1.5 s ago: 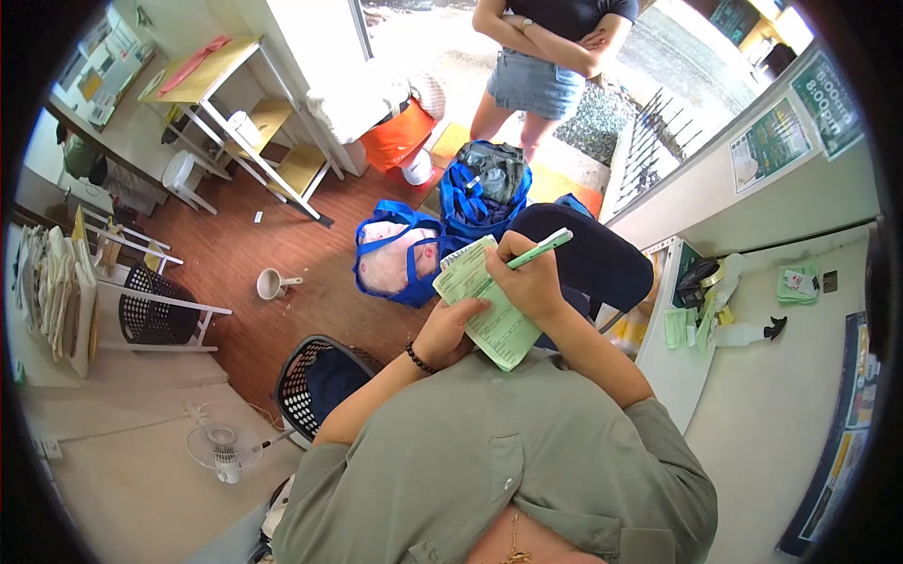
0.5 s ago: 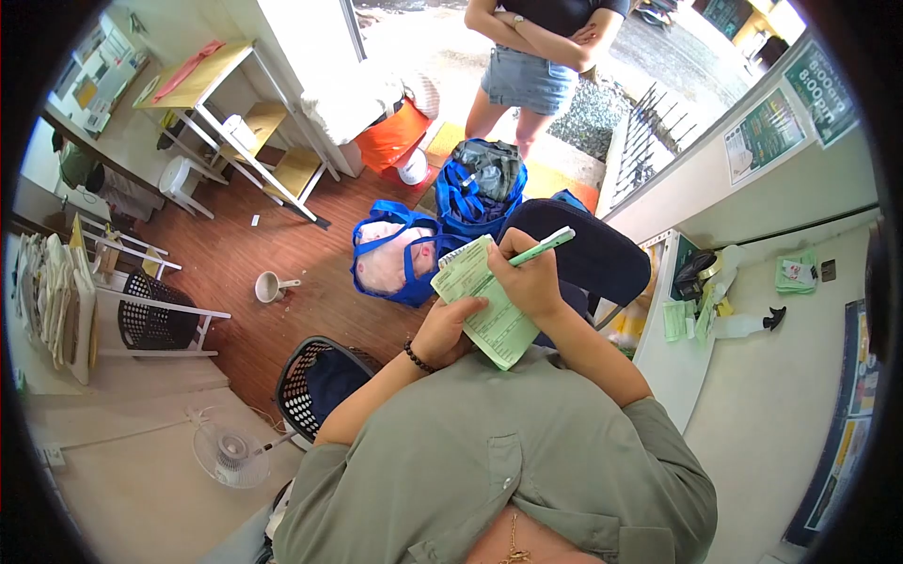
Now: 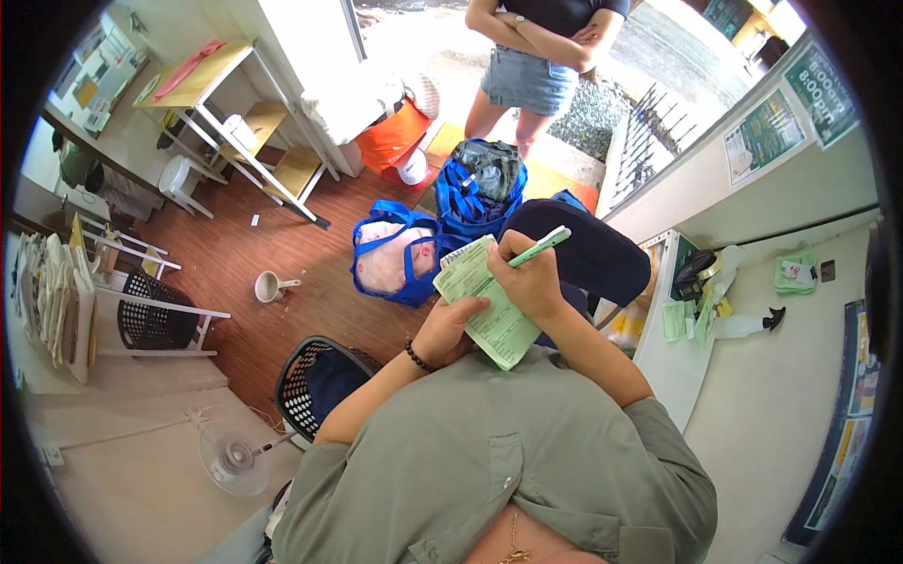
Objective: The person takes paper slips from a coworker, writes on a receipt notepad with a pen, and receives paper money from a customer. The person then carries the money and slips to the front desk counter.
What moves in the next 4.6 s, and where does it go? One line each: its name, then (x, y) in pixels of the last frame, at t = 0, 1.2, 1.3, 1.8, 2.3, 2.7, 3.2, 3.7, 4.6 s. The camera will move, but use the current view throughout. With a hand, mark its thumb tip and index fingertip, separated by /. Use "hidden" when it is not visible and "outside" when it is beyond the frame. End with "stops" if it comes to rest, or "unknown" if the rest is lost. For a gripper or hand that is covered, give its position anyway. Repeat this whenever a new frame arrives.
green paper slips: (487, 303) (484, 297) (485, 298) (486, 297) (492, 295) (497, 258) (489, 278) (486, 302) (491, 297)
small spiral notepad: (454, 258) (454, 253) (455, 252) (456, 251) (456, 249) (477, 299) (516, 336) hidden hidden
mint green pen: (538, 247) (538, 308) (540, 309) (545, 308) (562, 285) (584, 273) (570, 263) (533, 301) (557, 265)
left hand: (486, 303)/(491, 279) (486, 300)/(495, 277) (486, 302)/(496, 277) (488, 302)/(496, 277) (489, 299)/(495, 272) (483, 284)/(492, 268) (496, 302)/(501, 282) (488, 303)/(496, 286) (500, 307)/(496, 284)
right hand: (493, 249)/(510, 266) (503, 296)/(515, 299) (506, 295)/(517, 299) (514, 288)/(523, 293) (529, 268)/(535, 266) (531, 260)/(544, 254) (525, 238)/(517, 235) (500, 296)/(493, 289) (508, 267)/(514, 271)

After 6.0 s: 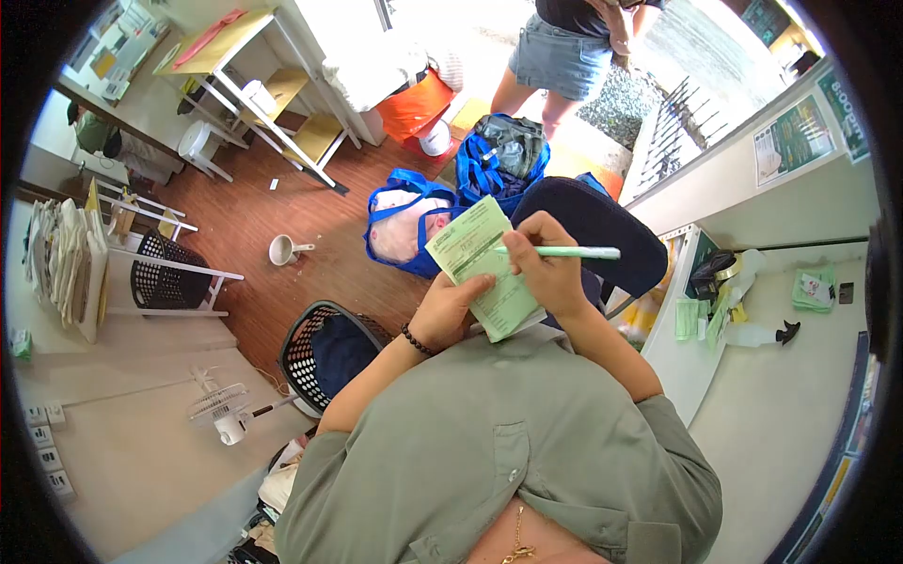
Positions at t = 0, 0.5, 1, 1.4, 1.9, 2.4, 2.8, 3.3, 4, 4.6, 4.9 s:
green paper slips: (485, 268) (465, 246) (464, 246) (465, 241) (472, 234) (471, 230) (472, 230) (475, 232) (465, 234) stops
small spiral notepad: (522, 326) (514, 305) (511, 313) (511, 310) (507, 308) (505, 306) (506, 306) (507, 306) (510, 306) (507, 311) (506, 313)
mint green pen: (563, 252) (553, 221) (548, 243) (547, 239) (550, 244) (551, 241) (548, 238) (556, 240) (548, 237) (542, 244) (537, 248)
left hand: (489, 280)/(493, 256) (496, 290)/(495, 255) (500, 308)/(498, 255) (499, 307)/(499, 260) (500, 302)/(507, 262) (500, 303)/(513, 270) (501, 302)/(511, 268) (502, 306)/(514, 267) (501, 303)/(512, 262) (492, 298)/(507, 266) (492, 300)/(507, 268)
right hand: (503, 235)/(517, 249) (481, 230)/(502, 238) (486, 257)/(515, 268) (487, 255)/(512, 265) (490, 247)/(511, 259) (489, 245)/(505, 256) (489, 242)/(504, 254) (490, 250)/(504, 258) (490, 253)/(517, 261) (488, 258)/(512, 267) (488, 260)/(509, 268)

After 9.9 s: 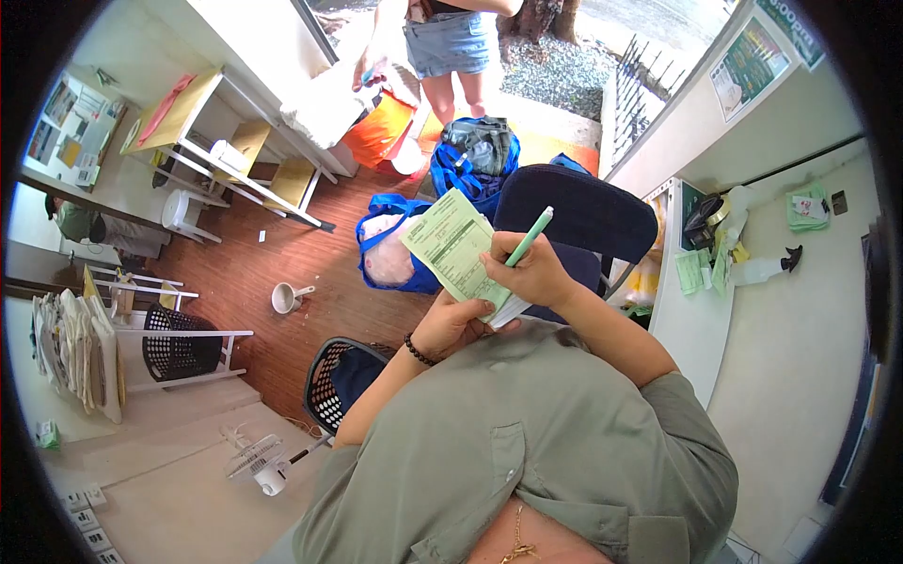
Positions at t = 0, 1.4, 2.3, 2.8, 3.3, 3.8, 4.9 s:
green paper slips: (454, 250) (454, 247) (455, 244) (456, 242) (401, 275) (357, 337) (436, 282)
small spiral notepad: (508, 310) (503, 310) (504, 307) (498, 293) (452, 309) (405, 347) (462, 333)
mint green pen: (528, 238) (527, 244) (519, 237) (723, 253) (532, 83) (423, 43) (469, 261)
folded blue banknote: hidden hidden hidden hidden hidden (406, 62) (462, 297)
left hand: (491, 308)/(497, 267) (489, 305)/(497, 267) (487, 304)/(497, 270) (485, 288)/(494, 265) (439, 308)/(435, 277) (390, 354)/(382, 339) (450, 315)/(448, 293)
right hand: (485, 261)/(505, 265) (483, 267)/(501, 270) (485, 263)/(505, 263) (731, 237)/(729, 231) (512, 86)/(506, 85) (408, 49)/(422, 54) (463, 288)/(463, 282)

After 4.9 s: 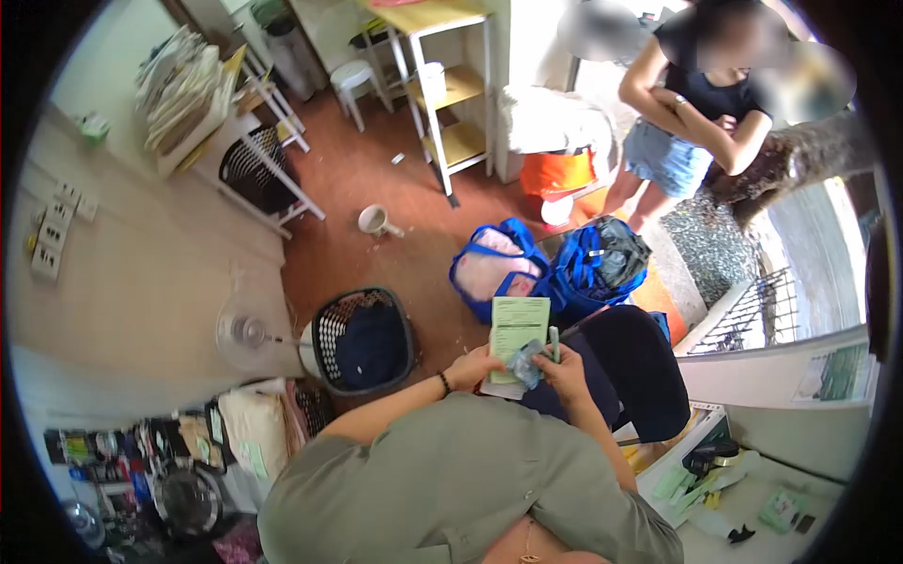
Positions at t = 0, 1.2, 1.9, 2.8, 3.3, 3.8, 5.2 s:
green paper slips: (518, 336) (371, 116) (331, 110) (293, 83) (304, 18) (308, 23) outside
small spiral notepad: (501, 386) (355, 138) (323, 131) (289, 110) (290, 52) (308, 35) (327, 4)
mint green pen: (555, 345) (411, 111) (364, 98) (328, 32) (317, 14) (322, 17) outside
folded blue banknote: (526, 364) (391, 126) (349, 114) (299, 86) (308, 23) (317, 24) outside
left hand: (506, 367)/(517, 350) (355, 128)/(365, 127) (322, 123)/(329, 122) (284, 107)/(290, 110) (285, 51)/(293, 50) (314, 25)/(315, 26) outside
right hand: (534, 359)/(536, 355) (397, 119)/(399, 122) (350, 109)/(355, 109) (299, 80)/(301, 83) (310, 18)/(311, 18) (317, 18)/(321, 17) (331, 0)/outside

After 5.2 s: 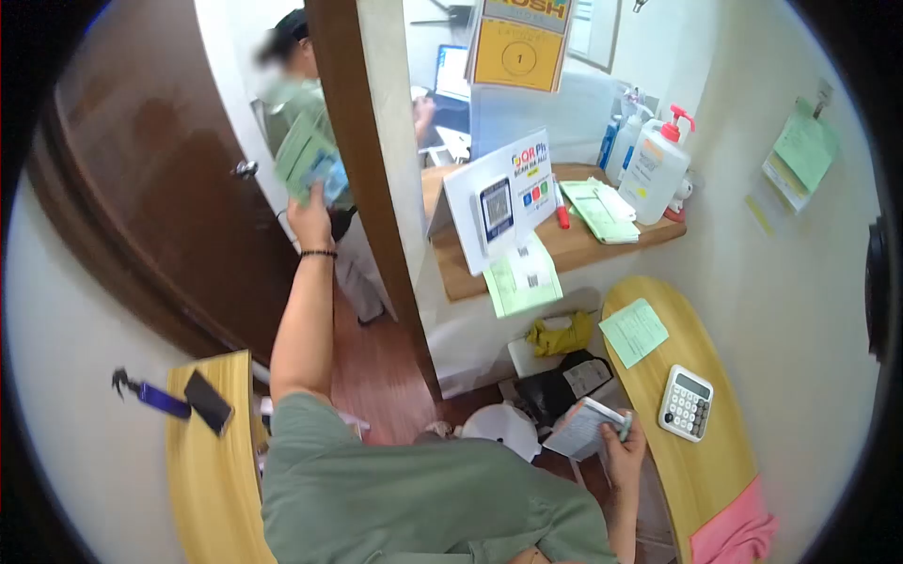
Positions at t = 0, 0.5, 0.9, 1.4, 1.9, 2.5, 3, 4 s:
green paper slips: (309, 159) (359, 157) hidden hidden hidden hidden hidden hidden
small spiral notepad: (583, 430) (623, 424) (566, 445) (567, 405) (578, 405) (579, 407) (573, 398) (551, 491)
mint green pen: (625, 426) (659, 455) (596, 478) (601, 433) (610, 430) (612, 434) (607, 423) (576, 508)
left hand: (317, 180)/(314, 178) (390, 161)/(394, 158) (411, 152)/(414, 149) (401, 166)/(402, 158) (409, 156)/(407, 146) (429, 156)/(424, 141) (422, 145)/(416, 130) outside
right hand: (602, 426)/(609, 419) (649, 436)/(663, 430) (586, 460)/(598, 458) (588, 418)/(600, 417) (597, 416)/(606, 415) (599, 419)/(610, 418) (594, 410)/(606, 408) (565, 498)/(575, 495)

